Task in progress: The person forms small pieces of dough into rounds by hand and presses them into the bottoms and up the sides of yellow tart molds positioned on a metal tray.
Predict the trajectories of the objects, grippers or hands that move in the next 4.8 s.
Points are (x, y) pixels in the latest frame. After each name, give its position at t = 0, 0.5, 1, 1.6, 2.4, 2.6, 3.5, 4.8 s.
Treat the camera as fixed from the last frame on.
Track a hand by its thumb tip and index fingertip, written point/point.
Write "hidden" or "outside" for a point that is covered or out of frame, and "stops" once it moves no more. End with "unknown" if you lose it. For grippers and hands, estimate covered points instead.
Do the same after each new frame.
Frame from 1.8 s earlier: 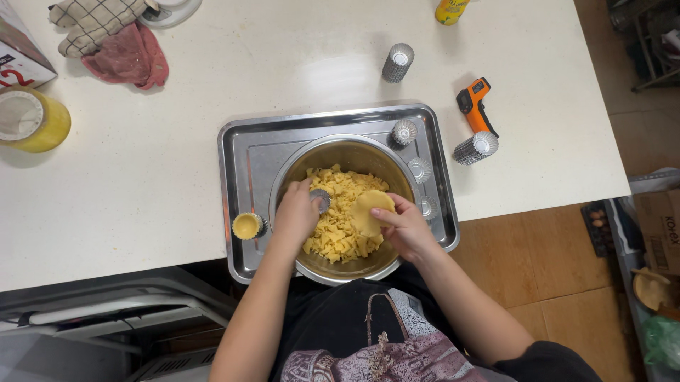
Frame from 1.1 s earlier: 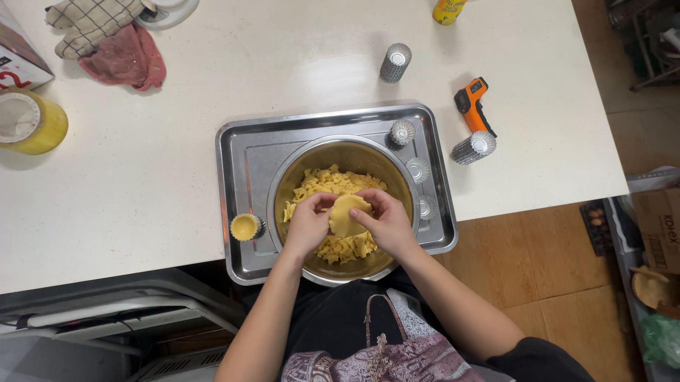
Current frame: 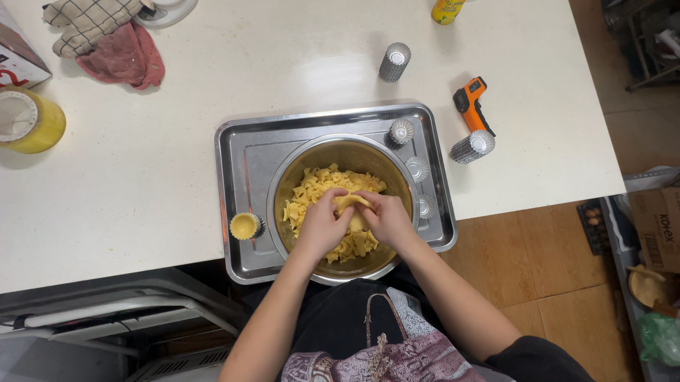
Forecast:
round piece of yellow dough: (353, 209) (354, 213) (349, 196) (347, 208) (344, 208) (342, 209) (336, 214) (331, 202)
left hand: (347, 209)/(342, 196) (351, 210)/(348, 199) (342, 197)/(341, 189) (347, 208)/(336, 214) (337, 204)/(334, 199) (337, 208)/(334, 200) (331, 208)/(326, 200) (328, 196)/(326, 188)
right hand: (359, 206)/(353, 195) (358, 211)/(351, 203) (355, 204)/(354, 194) (351, 208)/(348, 203) (348, 208)/(346, 202) (348, 207)/(343, 197) (427, 189)/(440, 179) (395, 215)/(400, 183)

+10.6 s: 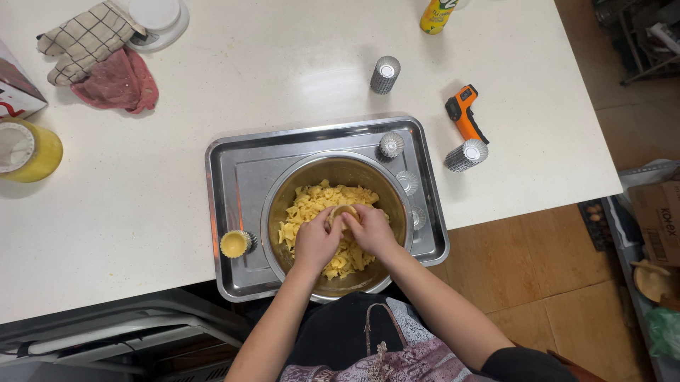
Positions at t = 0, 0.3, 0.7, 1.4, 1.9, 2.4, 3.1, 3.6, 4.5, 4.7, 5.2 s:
round piece of yellow dough: (343, 216) (345, 218) (343, 219) (338, 218) (339, 216) (337, 219) (449, 189) (447, 192) (396, 191) (345, 216) (345, 216)
fluted metal tart mold: (343, 218) (345, 219) (343, 220) (338, 219) (339, 219) (337, 221) (449, 191) (448, 194) (397, 194) (345, 218) (345, 218)
left hand: (338, 218)/(333, 206) (338, 219)/(336, 212) (335, 218)/(333, 210) (334, 216)/(332, 206) (336, 217)/(330, 214) (338, 218)/(329, 212) (209, 195)/(222, 192) (213, 210)/(209, 212) (300, 185)/(300, 179) (346, 213)/(343, 195) (333, 198)/(334, 197)
right hand: (344, 216)/(346, 217) (342, 219)/(339, 219) (342, 219)/(341, 224) (340, 221)/(338, 219) (341, 216)/(338, 217) (341, 217)/(338, 213) (454, 188)/(444, 185) (449, 195)/(441, 192) (404, 188)/(395, 183) (350, 211)/(344, 205) (346, 210)/(341, 205)

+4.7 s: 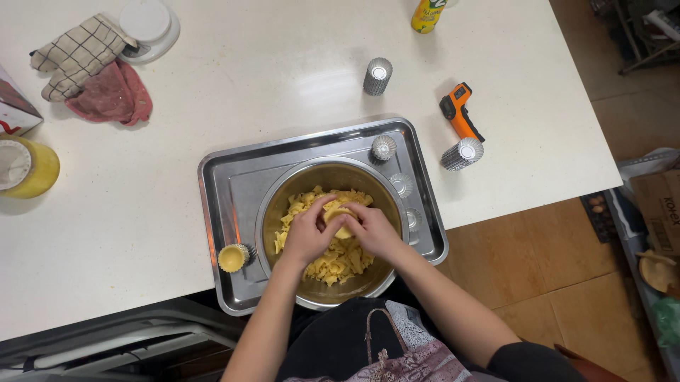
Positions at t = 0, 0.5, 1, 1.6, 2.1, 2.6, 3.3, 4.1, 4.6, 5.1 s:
left hand: (341, 219)/(337, 201) (327, 204)/(329, 203) (332, 211)/(329, 220) (339, 218)/(328, 230) (327, 205)/(331, 204) (332, 210)/(333, 216) (336, 215)/(331, 211) (338, 217)/(336, 209) stops

